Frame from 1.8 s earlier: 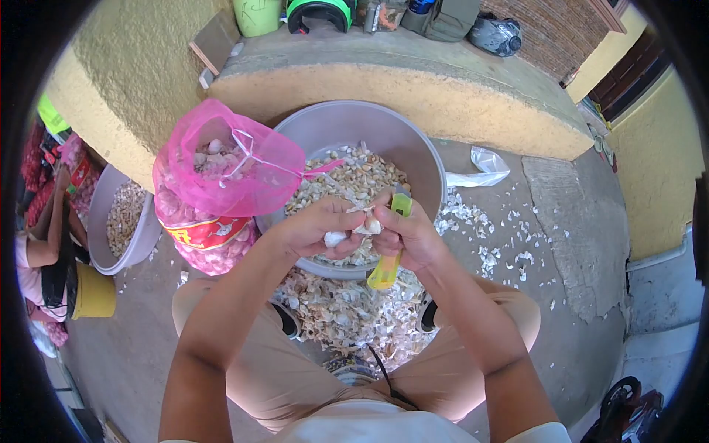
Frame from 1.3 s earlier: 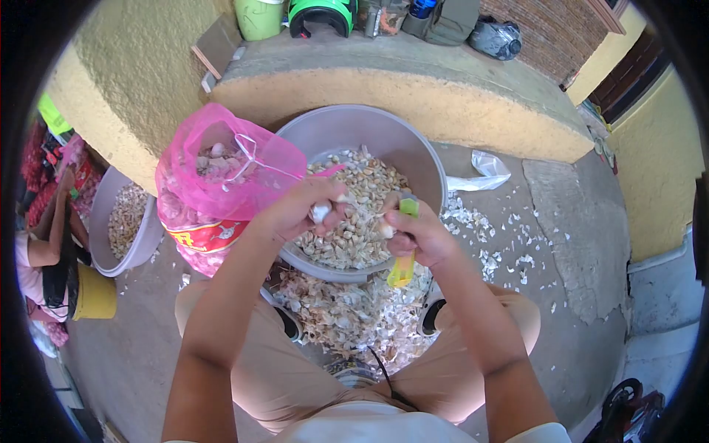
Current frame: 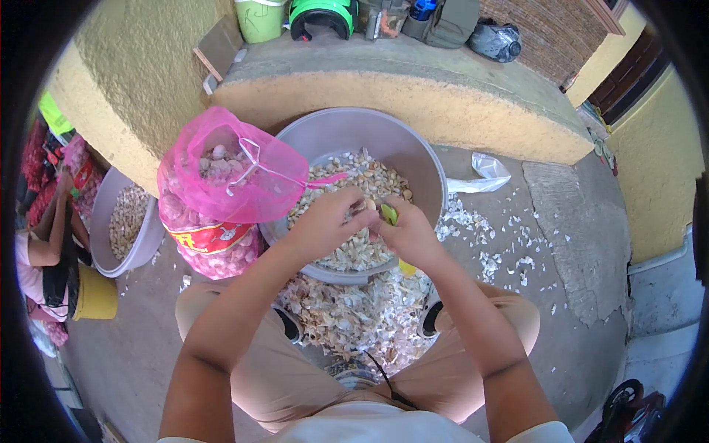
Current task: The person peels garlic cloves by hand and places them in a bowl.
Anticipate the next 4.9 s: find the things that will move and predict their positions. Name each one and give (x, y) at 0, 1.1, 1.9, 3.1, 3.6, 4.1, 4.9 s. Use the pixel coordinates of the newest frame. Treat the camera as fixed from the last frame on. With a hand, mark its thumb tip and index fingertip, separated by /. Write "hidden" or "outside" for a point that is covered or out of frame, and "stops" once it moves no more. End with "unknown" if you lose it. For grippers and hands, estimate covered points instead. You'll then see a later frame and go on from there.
yellow-green utility knife: (394, 226) (394, 237) (381, 208) (373, 204) (375, 205) (397, 209) (398, 207)
partly split garlic bulb: (361, 208) (329, 200) (345, 200) (338, 217) (339, 225) (333, 207) (332, 206)
left hand: (370, 211)/(359, 212) (341, 174)/(342, 184) (364, 192)/(347, 214) (350, 196)/(351, 215) (346, 198)/(353, 214) (339, 183)/(347, 201) (336, 175)/(349, 181)
right hand: (367, 220)/(373, 216) (369, 211)/(366, 211) (357, 209)/(364, 201) (350, 209)/(360, 194) (352, 210)/(361, 198) (376, 190)/(376, 186) (377, 192)/(372, 189)

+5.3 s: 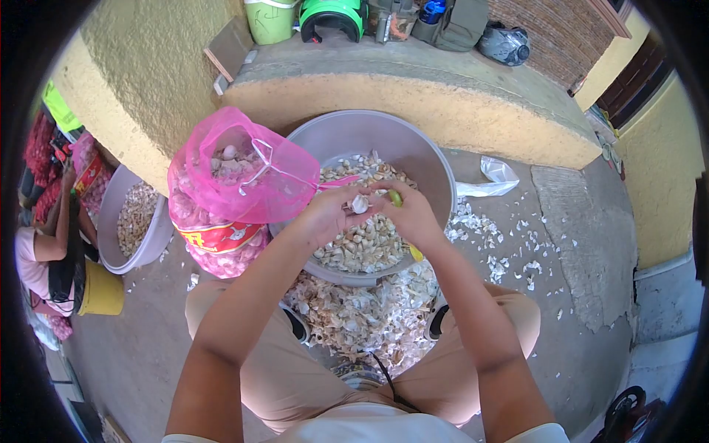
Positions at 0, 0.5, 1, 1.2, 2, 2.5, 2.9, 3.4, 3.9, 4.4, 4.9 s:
yellow-green utility knife: (400, 210) (390, 210) (396, 222) (405, 219) (398, 218) (394, 231) (403, 212) (402, 212) (394, 219) (394, 213) (405, 206)
partly split garlic bulb: (359, 204) (373, 205) (376, 212) (372, 211) (373, 219) (372, 227) (348, 200) (359, 233) (379, 216) (378, 207) (374, 203)
left hand: (357, 185)/(370, 190) (370, 201)/(369, 214) (368, 202)/(373, 228) (366, 199)/(373, 223) (374, 219)/(372, 217) (372, 235)/(368, 234) (360, 195)/(359, 197) (365, 246)/(357, 242) (381, 224)/(371, 222) (378, 208)/(376, 210) (370, 209)/(366, 210)
right hand: (374, 202)/(378, 186) (370, 214)/(375, 193) (375, 221)/(375, 204) (384, 214)/(382, 202) (373, 230)/(383, 220) (374, 246)/(381, 236) (382, 215)/(398, 210) (383, 220)/(398, 214) (379, 232)/(390, 222) (375, 219)/(384, 216) (381, 208)/(393, 214)

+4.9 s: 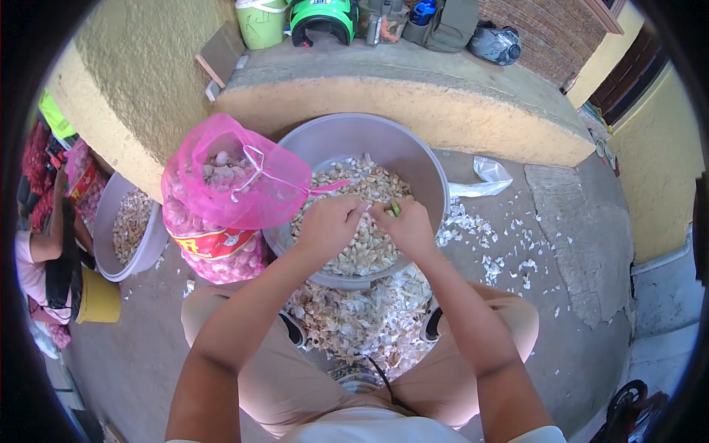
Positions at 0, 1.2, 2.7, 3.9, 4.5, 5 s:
yellow-green utility knife: (395, 209) (386, 237) (395, 232) (393, 235) (389, 239) (395, 244)
partly split garlic bulb: (364, 207) (368, 212) (367, 210) (370, 206) (360, 223) (366, 231)
left hand: (361, 213)/(357, 214) (365, 201)/(366, 202) (359, 209)/(361, 205) (361, 205)/(369, 209) (361, 200)/(350, 234) (363, 210)/(345, 243)
right hand: (371, 211)/(384, 217) (370, 201)/(360, 197) (376, 198)/(368, 204) (369, 209)/(366, 205) (364, 219)/(365, 212) (373, 225)/(374, 218)

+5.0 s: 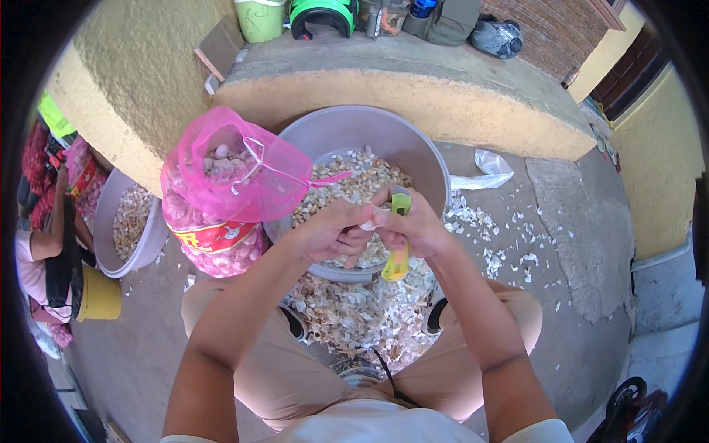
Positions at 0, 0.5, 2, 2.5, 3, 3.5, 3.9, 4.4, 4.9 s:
yellow-green utility knife: (398, 235) (398, 228) (388, 230) (389, 227) (405, 191) (441, 189) (446, 217) (411, 232) (405, 233)
partly split garlic bulb: (369, 221) (369, 200) (364, 199) (366, 192) (347, 207) hidden hidden hidden hidden
left hand: (366, 199)/(347, 233) (360, 181)/(359, 206) (365, 196)/(363, 194) (358, 187)/(358, 186) (355, 212)/(350, 206) (316, 181)/(315, 173) (217, 154)/(217, 160) (227, 143)/(227, 142) (228, 171)/(228, 157)
right hand: (376, 215)/(376, 208) (376, 200)/(377, 198) (370, 190)/(367, 194) (379, 188)/(374, 181) (395, 194)/(399, 172) (421, 190)/(421, 177) (430, 218)/(429, 208) (403, 237)/(401, 225) (397, 237)/(396, 226)

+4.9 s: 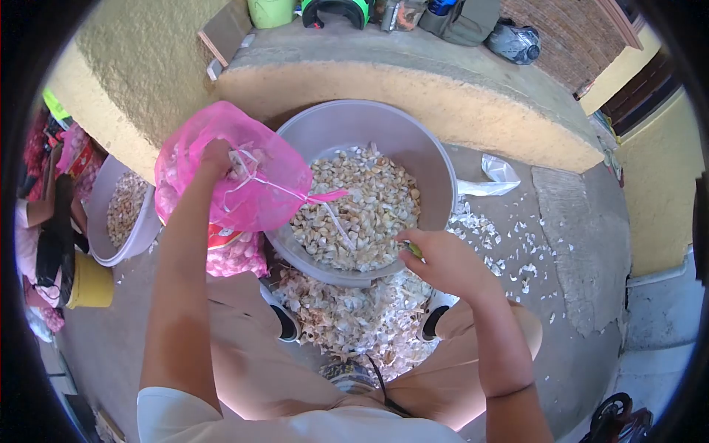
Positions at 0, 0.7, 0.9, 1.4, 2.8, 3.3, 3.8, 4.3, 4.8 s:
yellow-green utility knife: (414, 250) (413, 280) (409, 268) (391, 262) (431, 250) (421, 250) (415, 248) (423, 241) (386, 266)
whole white garlic bulb: hidden (310, 214) (339, 232) (365, 245) (366, 237) (371, 244) (369, 249) (378, 240) (362, 222)
left hand: (226, 163)/(226, 148) (315, 218)/(316, 185) (326, 205)/(346, 206) (367, 222)/(374, 227) (355, 196)/(382, 231) (367, 200)/(386, 234) (370, 205)/(382, 237) (377, 215)/(384, 227) (358, 214)/(363, 206)
right hand: (406, 255)/(405, 241) (370, 277)/(364, 224) (363, 279)/(369, 231) (372, 270)/(382, 264) (399, 251)/(403, 220) (389, 253)/(388, 231) (381, 247)/(384, 233) (398, 219)/(403, 217) (376, 265)/(379, 259)

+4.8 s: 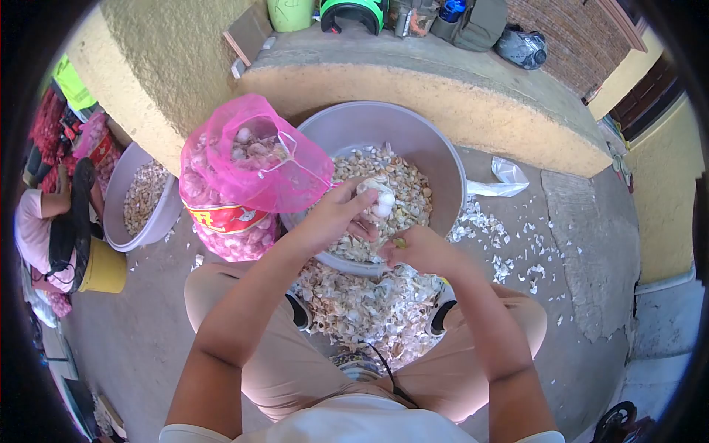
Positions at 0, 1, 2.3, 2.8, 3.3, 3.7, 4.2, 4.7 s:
yellow-green utility knife: (398, 244) (422, 239) (431, 243) (424, 241) (421, 234) (416, 235) (421, 235) (423, 235)
whole white garlic bulb: (377, 199) (395, 213) (418, 197) (399, 219) (396, 218) (390, 225) stops
left hand: (373, 191)/(378, 187) (354, 207)/(348, 210) (377, 223)/(375, 217) (385, 219)/(386, 201) (381, 222)/(377, 211) (359, 199)/(354, 188) (383, 228)/(381, 209) (377, 218)/(371, 213)
right hand: (388, 241)/(391, 238) (393, 222)/(397, 199) (426, 197)/(416, 192) (393, 227)/(403, 208) (391, 232)/(401, 207) (390, 240)/(395, 208) (396, 241)/(394, 211) (391, 239)/(395, 215)

